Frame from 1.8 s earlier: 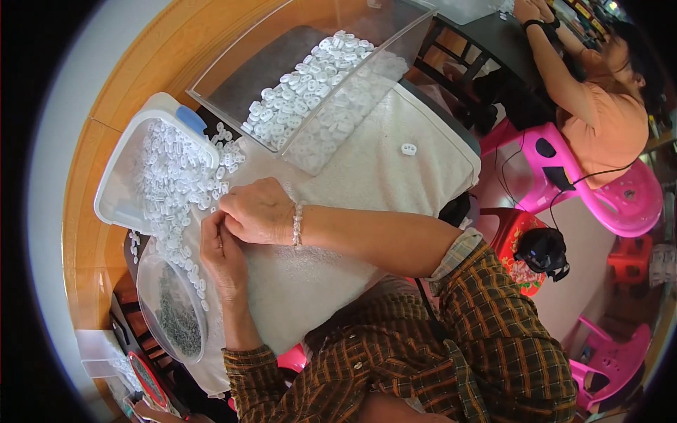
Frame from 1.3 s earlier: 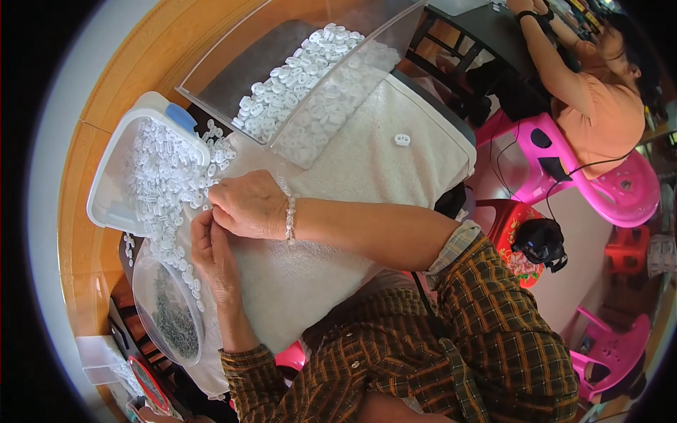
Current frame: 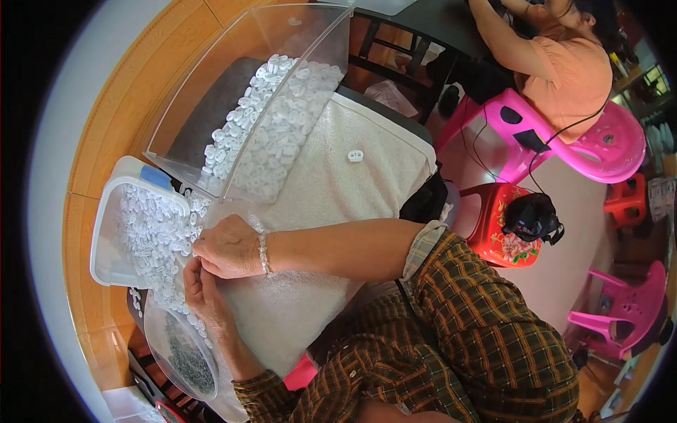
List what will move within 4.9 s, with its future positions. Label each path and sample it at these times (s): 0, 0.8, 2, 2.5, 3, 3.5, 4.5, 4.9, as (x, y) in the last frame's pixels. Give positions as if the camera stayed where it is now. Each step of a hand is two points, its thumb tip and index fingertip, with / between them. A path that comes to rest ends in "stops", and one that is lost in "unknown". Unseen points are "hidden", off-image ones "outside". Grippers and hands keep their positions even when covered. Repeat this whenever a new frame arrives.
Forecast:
left hand: (202, 265)/(201, 253) (202, 268)/(198, 253) (206, 266)/(204, 251) (199, 263)/(173, 235) (313, 283)/(309, 284) (311, 279)/(308, 274) (201, 272)/(204, 264) (201, 275)/(203, 267)
right hand: (209, 260)/(214, 255) (207, 260)/(214, 255) (214, 259)/(217, 255) (215, 255)/(221, 251) (219, 266)/(227, 258) (222, 260)/(231, 254) (207, 259)/(213, 256) (210, 265)/(212, 263)

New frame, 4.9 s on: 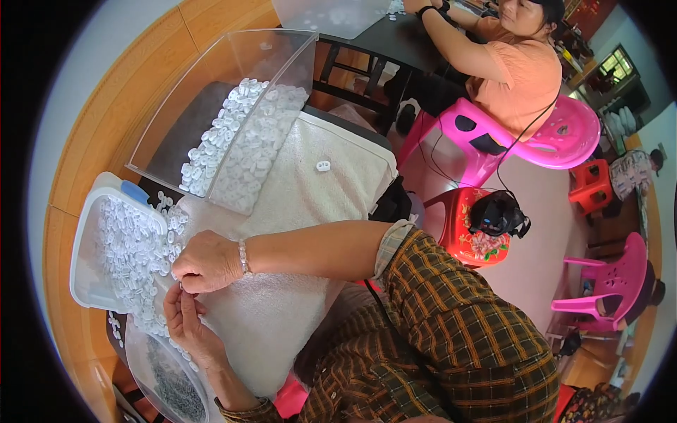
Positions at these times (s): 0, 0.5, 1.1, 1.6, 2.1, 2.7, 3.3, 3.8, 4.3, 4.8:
white oval plastic cord-lock shell: hidden hidden (189, 279) (187, 276) (191, 278) (194, 312) stops
left hand: (182, 291)/(183, 284) (183, 297)/(181, 289) (187, 287)/(189, 281) (191, 290)/(189, 280) (192, 287)/(193, 281) (177, 342)/(172, 337) (174, 369)/(172, 367) (175, 379)/(172, 378) (156, 378)/(151, 370) (188, 333)/(185, 322)
right hand: (190, 281)/(192, 280) (187, 282)/(193, 279) (185, 266)/(190, 273) (187, 272)/(193, 276) (192, 277)/(197, 276) (187, 266)/(191, 262) (193, 272)/(200, 267) (191, 279)/(193, 276) stops

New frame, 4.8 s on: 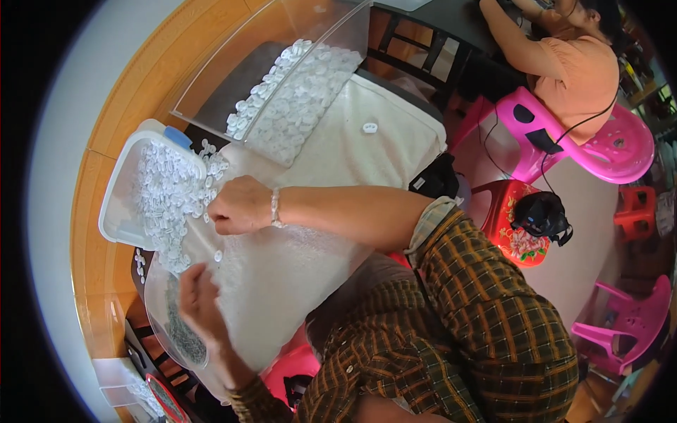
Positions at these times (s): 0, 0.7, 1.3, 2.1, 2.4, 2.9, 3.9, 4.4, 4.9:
small white plastic cord-lock plunger: hidden (212, 252) (213, 252) (217, 239) (215, 242) (216, 244) (215, 238) (216, 241) (212, 230)
left hand: (206, 277)/(205, 266) (218, 250)/(221, 243) (216, 259)/(213, 251) (216, 253)/(206, 239) (216, 253)/(205, 239) (217, 254)/(207, 243) (216, 251)/(215, 241) (218, 250)/(221, 243) (221, 247)/(219, 237)
right hand: (223, 223)/(226, 221) (217, 248)/(223, 248) (220, 250)/(224, 247) (220, 237)/(220, 236) (219, 240)/(219, 236) (220, 241)/(220, 237) (218, 235)/(220, 234) (219, 239)/(219, 235) (216, 228)/(219, 228)

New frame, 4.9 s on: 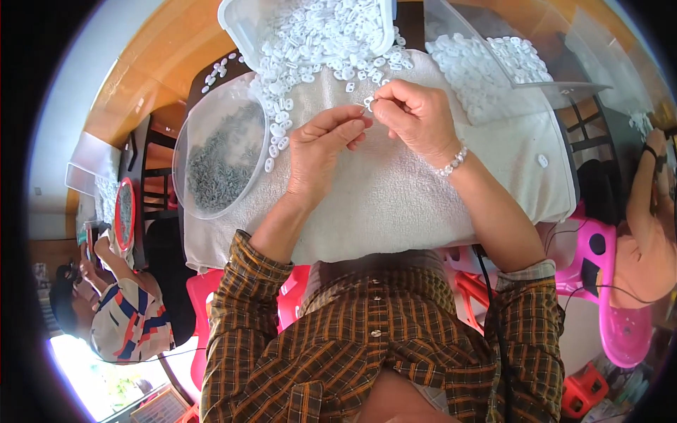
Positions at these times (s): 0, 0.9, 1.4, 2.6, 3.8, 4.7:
white oval plastic cord-lock shell: hidden hidden (338, 128) (361, 115) (364, 123) (357, 119)
small white plastic cord-lock plunger: (369, 103) (363, 112) (392, 84) (380, 95) (369, 105) (373, 109)
left hand: (358, 123)/(363, 114) (358, 121)/(364, 119) (324, 132)/(325, 120) (353, 119)/(361, 103) (359, 131)/(363, 111) (349, 124)/(354, 104)
right hand: (376, 104)/(377, 107) (372, 112)/(377, 112) (397, 80)/(394, 88) (390, 96)/(384, 98) (378, 108)/(374, 114) (383, 111)/(387, 110)

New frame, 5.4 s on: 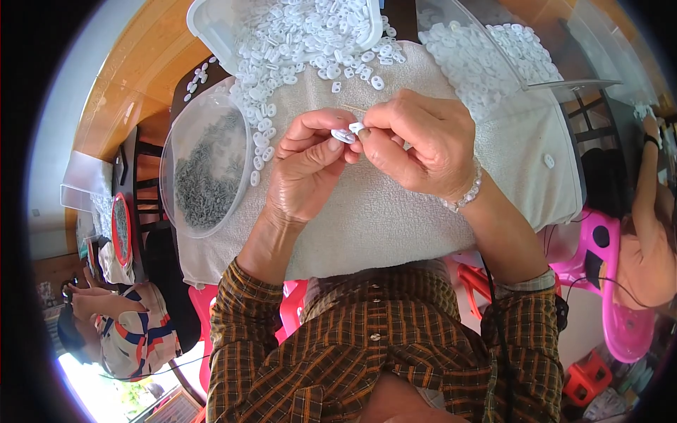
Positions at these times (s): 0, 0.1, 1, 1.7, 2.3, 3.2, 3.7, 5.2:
white oval plastic cord-lock shell: (343, 135) (341, 135) (345, 128) (345, 129) (345, 121) (349, 125) (357, 131) (349, 128)
small white plastic cord-lock plunger: (357, 128) (356, 129) (364, 118) (371, 109) (373, 107) (361, 121) (357, 115) (363, 125)
left hand: (331, 140)/(337, 120) (331, 141)/(335, 121) (336, 137)/(340, 111) (339, 137)/(339, 109) (334, 129)/(347, 109) (335, 125)/(355, 124) (345, 132)/(362, 123) (335, 131)/(354, 119)
right hand: (371, 128)/(375, 126) (373, 130)/(374, 127) (376, 121)/(379, 120) (383, 111)/(385, 114) (387, 108)/(387, 111) (373, 121)/(378, 120) (369, 120)/(366, 123) (378, 125)/(380, 123)

